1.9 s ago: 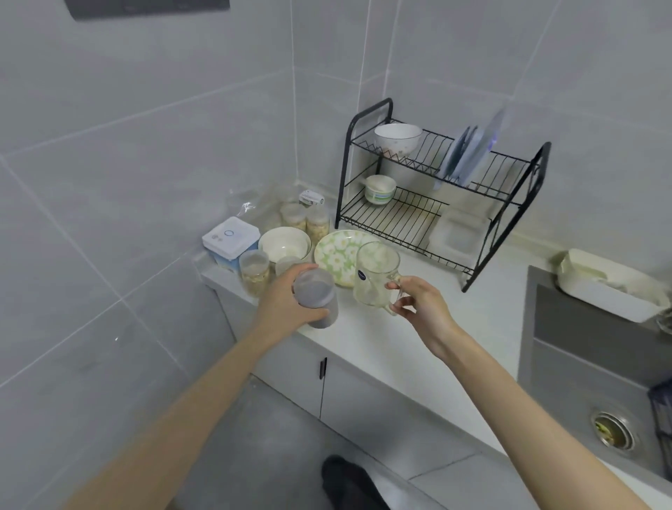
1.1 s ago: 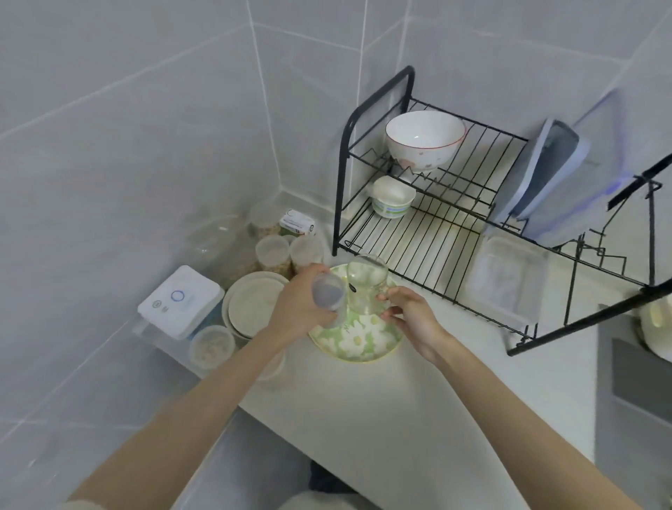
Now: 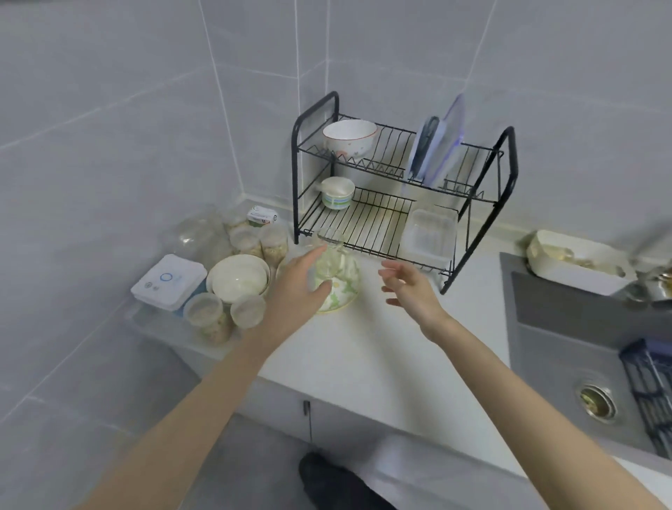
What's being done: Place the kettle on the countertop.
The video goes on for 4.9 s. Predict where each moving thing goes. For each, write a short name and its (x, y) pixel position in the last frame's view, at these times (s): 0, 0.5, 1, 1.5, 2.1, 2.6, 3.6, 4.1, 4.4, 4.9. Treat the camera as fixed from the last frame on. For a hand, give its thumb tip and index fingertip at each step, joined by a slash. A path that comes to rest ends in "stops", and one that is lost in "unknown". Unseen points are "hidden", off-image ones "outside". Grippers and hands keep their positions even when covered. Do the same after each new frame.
left hand: (329, 282)/(325, 245) (510, 432)/(524, 382) unknown
right hand: (386, 275)/(381, 264) (599, 465)/(589, 437) unknown

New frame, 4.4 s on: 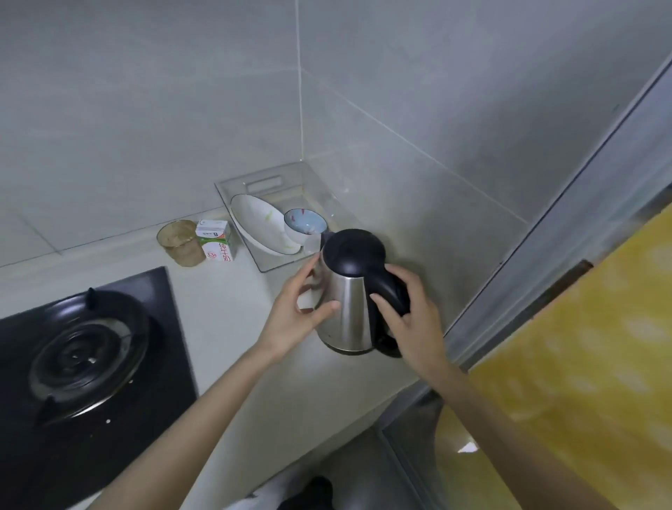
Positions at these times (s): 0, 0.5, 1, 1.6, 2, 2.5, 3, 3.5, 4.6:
steel electric kettle: (353, 291) (288, 420) hidden hidden hidden hidden hidden hidden hidden
left hand: (339, 302)/(319, 252) (268, 443)/(205, 389) unknown
right hand: (375, 298)/(383, 268) (329, 419)/(332, 379) unknown

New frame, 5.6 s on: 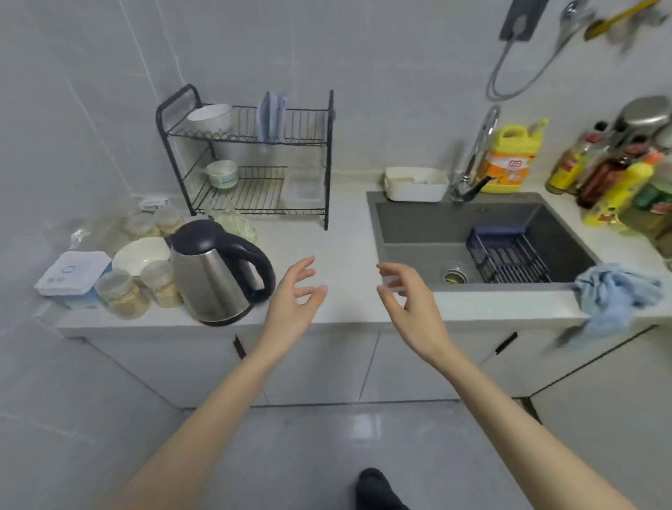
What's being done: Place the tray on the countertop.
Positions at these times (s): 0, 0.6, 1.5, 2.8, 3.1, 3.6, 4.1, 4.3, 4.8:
left hand: (325, 286)/(315, 257) outside unknown
right hand: (381, 287)/(377, 266) outside unknown

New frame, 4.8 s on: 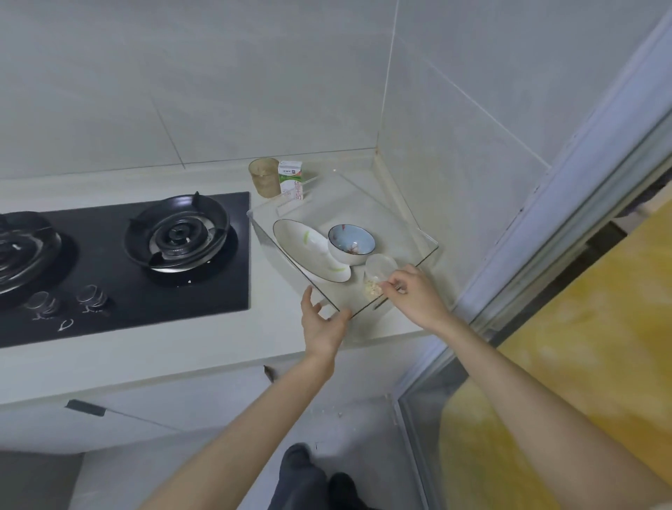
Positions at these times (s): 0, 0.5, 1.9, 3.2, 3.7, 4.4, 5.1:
clear plastic tray with dishes: (341, 252) (339, 255) (327, 234) (27, 463) hidden hidden hidden
left hand: (346, 308)/(312, 284) (318, 300)/(302, 290) (269, 177)/(281, 201) outside unknown
right hand: (382, 285)/(387, 293) (401, 276)/(420, 269) (406, 221)/(384, 233) (159, 289)/(153, 330) outside unknown

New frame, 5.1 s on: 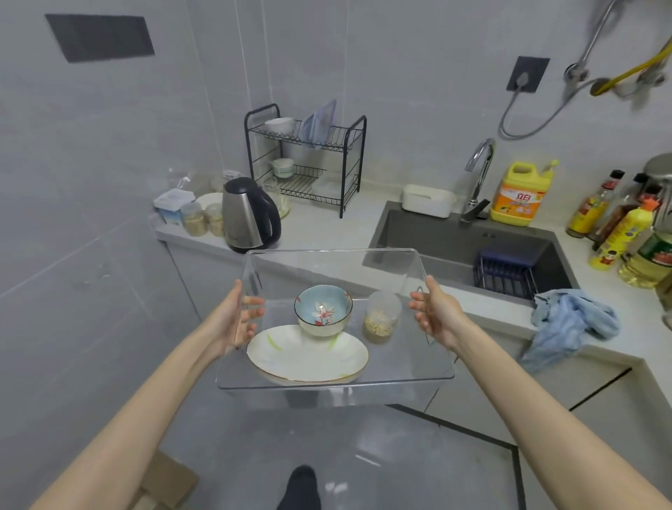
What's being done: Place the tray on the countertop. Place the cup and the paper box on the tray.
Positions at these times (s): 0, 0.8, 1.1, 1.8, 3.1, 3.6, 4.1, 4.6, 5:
clear plastic tray with dishes: (335, 324) (343, 209) (337, 203) (333, 204) (329, 191) hidden hidden hidden hidden
left hand: (240, 282)/(262, 305) (296, 189)/(308, 205) (292, 185)/(304, 200) (289, 188)/(297, 200) (435, 221)/(444, 221) outside unknown
right hand: (428, 277)/(410, 296) (407, 201)/(394, 209) (393, 194)/(383, 202) (386, 196)/(376, 203) (482, 250)/(486, 248) outside unknown

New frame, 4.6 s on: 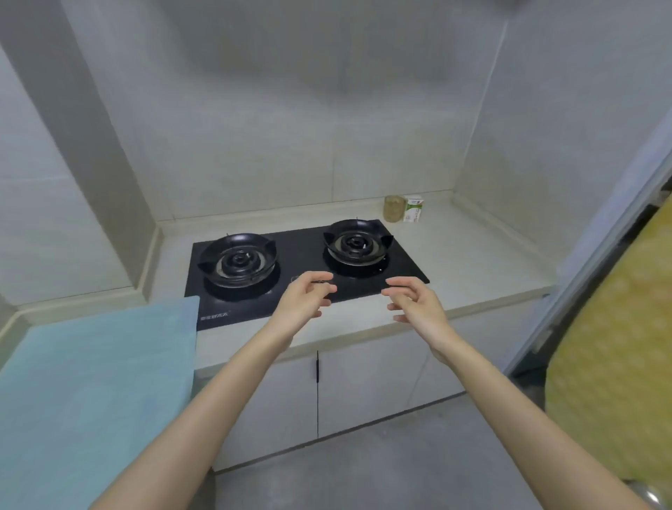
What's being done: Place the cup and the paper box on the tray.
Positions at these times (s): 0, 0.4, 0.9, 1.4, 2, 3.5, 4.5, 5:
amber glass cup: (394, 208) (394, 208) (394, 208) (394, 208) (394, 204) (423, 236) hidden hidden
small white and green paper box: (413, 209) (413, 209) (413, 209) (413, 209) (411, 207) (452, 229) outside hidden
left hand: (330, 284)/(333, 275) (395, 228)/(396, 223) (433, 202)/(426, 195) (425, 195)/(406, 185) (407, 205)/(385, 193) (449, 237)/(416, 214) unknown
right hand: (392, 292)/(386, 282) (443, 237)/(439, 231) (475, 202)/(470, 200) (450, 193)/(445, 186) (417, 202)/(409, 193) (458, 221)/(446, 209) unknown

